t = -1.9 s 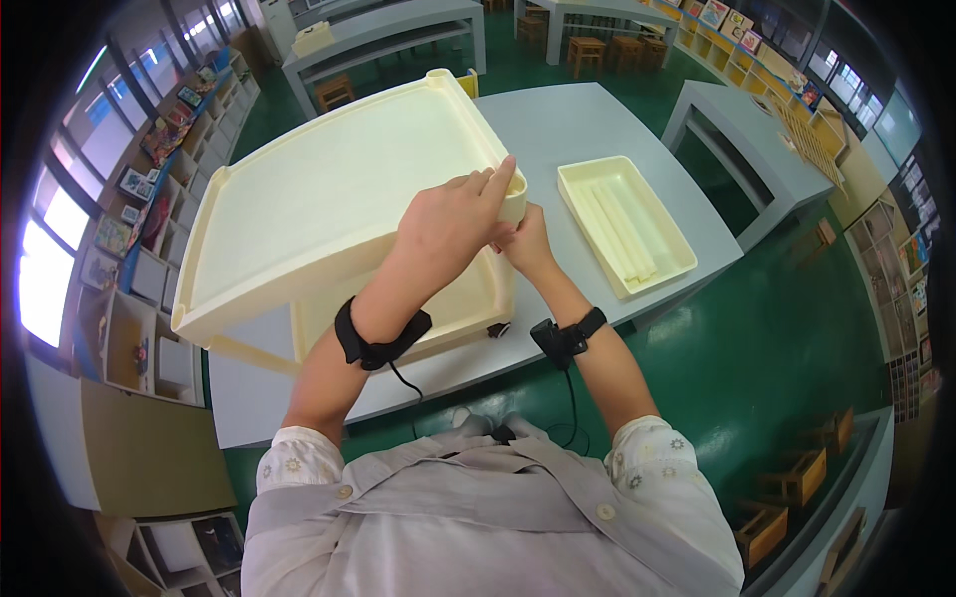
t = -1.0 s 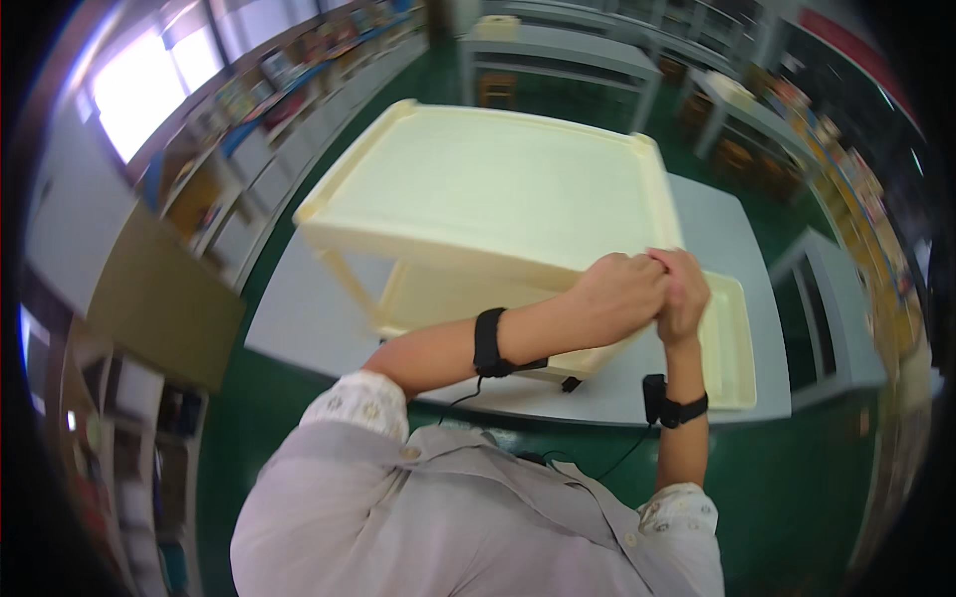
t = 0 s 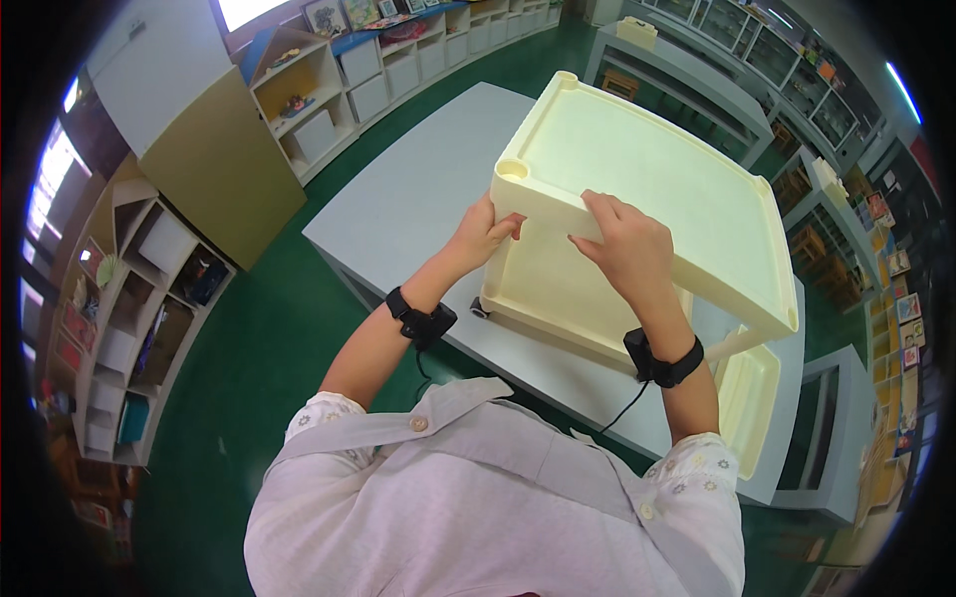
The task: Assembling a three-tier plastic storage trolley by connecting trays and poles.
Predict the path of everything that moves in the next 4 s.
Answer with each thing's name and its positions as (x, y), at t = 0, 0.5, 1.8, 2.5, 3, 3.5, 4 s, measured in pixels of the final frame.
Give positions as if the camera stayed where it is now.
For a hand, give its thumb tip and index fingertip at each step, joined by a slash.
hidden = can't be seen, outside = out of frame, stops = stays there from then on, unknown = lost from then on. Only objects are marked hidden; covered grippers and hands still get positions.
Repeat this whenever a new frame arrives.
cream wheeled trolley frame with two trays: (635, 224) (643, 221) (610, 226) (592, 228) stops
left hand: (523, 212)/(518, 196) (523, 203)/(531, 186) (418, 167)/(430, 151) (421, 155)/(421, 146) (426, 155)/(419, 144) (422, 154)/(417, 144) (430, 152)/(424, 144)
right hand: (583, 235)/(593, 198) (561, 241)/(590, 212) (708, 394)/(728, 395) (696, 410)/(712, 403) (694, 409)/(710, 397) (696, 409)/(721, 386) (693, 399)/(724, 386)

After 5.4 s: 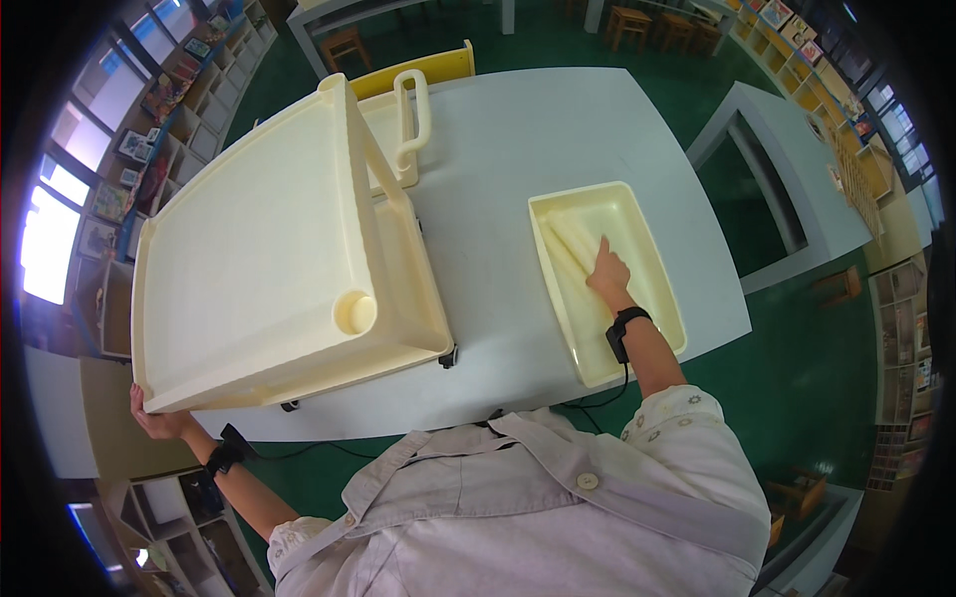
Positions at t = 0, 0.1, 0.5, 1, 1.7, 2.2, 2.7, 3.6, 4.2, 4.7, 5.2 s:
cream plastic pole: hidden hidden hidden hidden (62, 294) (54, 320) (51, 337) (90, 352) (83, 384) (93, 386) (108, 362)
cream plastic pole: hidden hidden hidden (776, 208) (107, 261) (99, 239) (87, 447) (77, 437) (65, 424) (54, 384) (76, 437)
cream plastic pole: hidden hidden hidden (787, 202) (80, 369) (174, 145) (276, 157) (427, 77) (359, 175) (265, 171) (234, 254)
left hand: (145, 386)/(140, 383) (146, 384)/(141, 382) (149, 376)/(143, 375) (129, 408)/(125, 384) unknown
right hand: (589, 278)/(602, 243) (591, 281)/(603, 255) (595, 272)/(605, 250) (731, 185)/(748, 132) unknown

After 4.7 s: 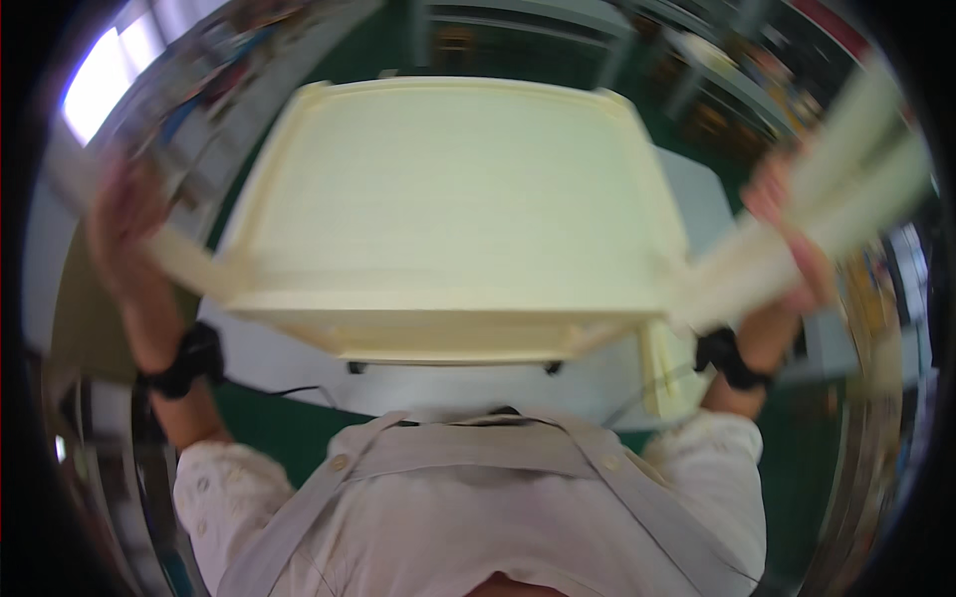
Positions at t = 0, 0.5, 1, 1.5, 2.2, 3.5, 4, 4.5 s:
cream wheeled trolley frame with two trays: (456, 224) (456, 224) (456, 224) (456, 224) (456, 224) (410, 264) (404, 268) (400, 246)
cream plastic pole: (137, 227) (162, 211) (152, 231) (155, 177) (181, 64) stops
cream plastic pole: (792, 187) (845, 316) (855, 292) (820, 227) (843, 302) (167, 542) stops
cream plastic pole: (814, 239) (820, 258) (821, 284) (806, 298) (775, 273) (667, 147) (706, 165) (725, 165)
left hand: (116, 170)/(134, 148) (125, 161)/(132, 122) (101, 173)/(128, 131) unknown
right hand: (803, 251)/(796, 144) (821, 283)/(818, 167) (834, 306)/(818, 211) (830, 314)/(819, 219) (790, 340)/(774, 194) (704, 128)/(703, 131) (700, 255)/(707, 232) (693, 271)/(702, 244)

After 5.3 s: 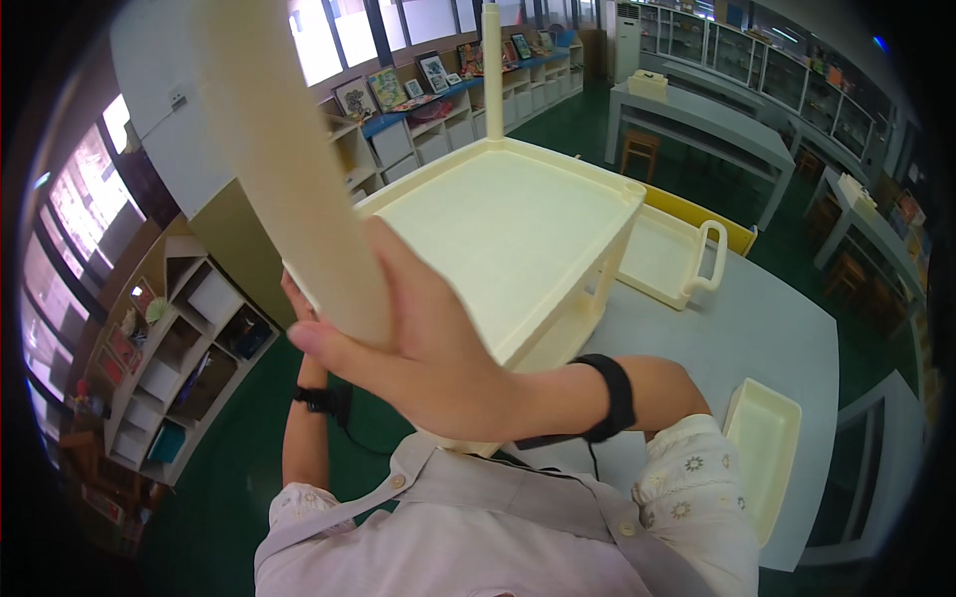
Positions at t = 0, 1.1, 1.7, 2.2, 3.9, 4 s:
cream wheeled trolley frame with two trays: (500, 254) (614, 311) (571, 313) (588, 312) (589, 322) (588, 322)
cream plastic pole: (296, 187) (355, 182) stops
cream plastic pole: hidden (725, 486) (725, 486) (748, 466) (851, 363) (852, 362)
left hand: (305, 304)/(280, 275) (427, 238)/(435, 223) (423, 285)/(429, 282) (393, 290)/(414, 290) (389, 293)/(394, 277) (387, 292)/(393, 276)
right hand: (312, 340)/(325, 271) (771, 394)/(774, 379) (746, 475)/(758, 470) (736, 474)/(747, 469) (799, 376)/(804, 383) (798, 375)/(803, 383)

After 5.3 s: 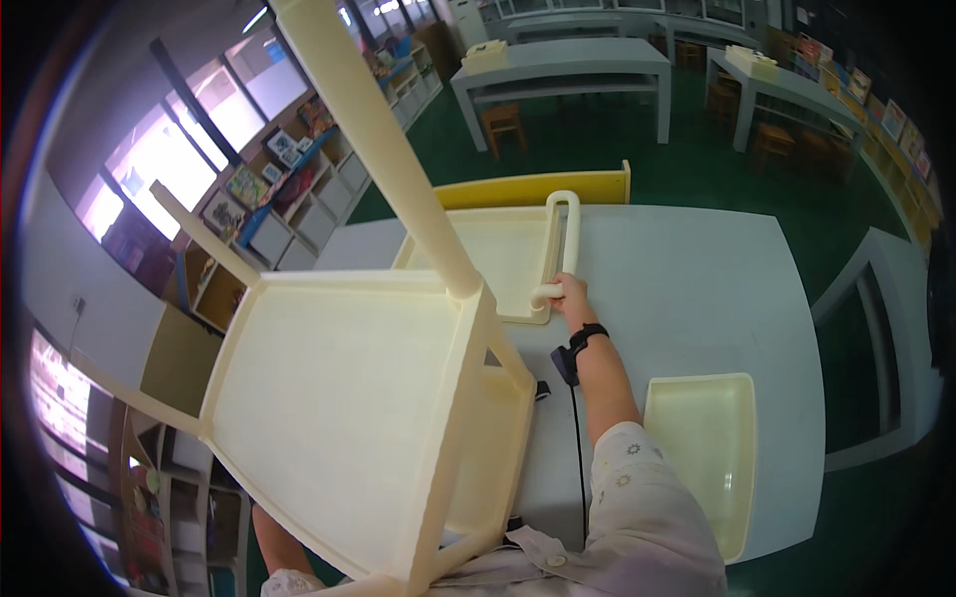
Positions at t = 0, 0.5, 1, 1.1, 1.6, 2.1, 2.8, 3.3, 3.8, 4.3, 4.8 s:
cream wheeled trolley frame with two trays: hidden hidden hidden (389, 362) (375, 380) (367, 398) stops
cream top tray with handle: (493, 261) (529, 277) (570, 234) (599, 249) (661, 396) outside outside hidden hidden hidden (81, 233)
right hand: (553, 269)/(553, 271) (589, 272)/(590, 261) (614, 200)/(608, 164) (663, 204)/(655, 165) (746, 203)/(749, 197) unknown

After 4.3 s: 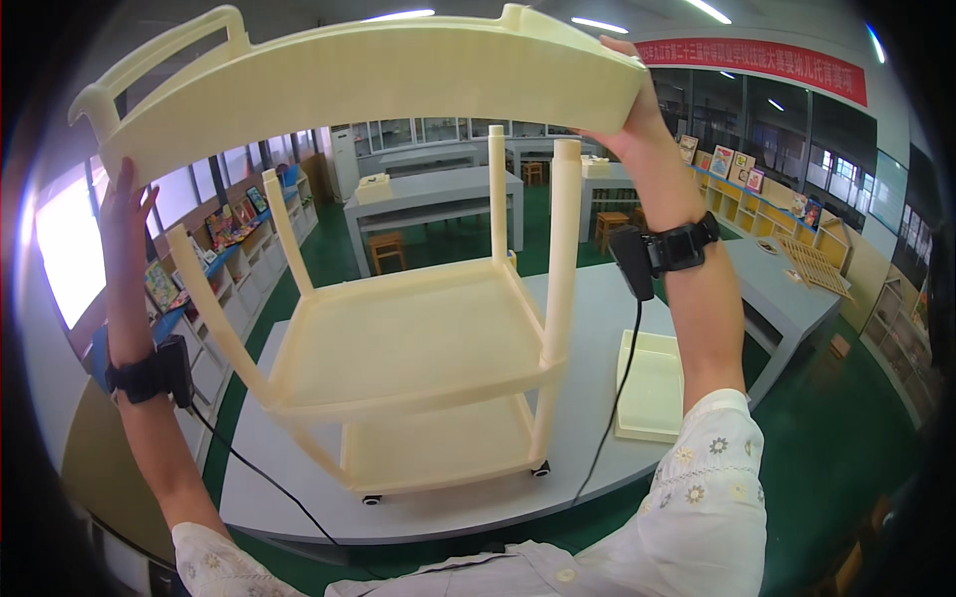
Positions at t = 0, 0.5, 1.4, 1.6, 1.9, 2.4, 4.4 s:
cream top tray with handle: (381, 78) (390, 118) (373, 113) (372, 115) (367, 116) (385, 118) (308, 140)
left hand: (123, 163)/(132, 152) (155, 203)/(161, 204) (146, 221)/(156, 216) (148, 231)/(163, 225) (149, 231)/(165, 232) (148, 240)/(162, 239) (194, 242)/(178, 204)
right hand: (609, 37)/(567, 41) (584, 68)/(554, 76) (599, 100)/(544, 113) (603, 106)/(546, 122) (601, 110)/(546, 132) (602, 132)/(577, 121) (619, 99)/(616, 95)

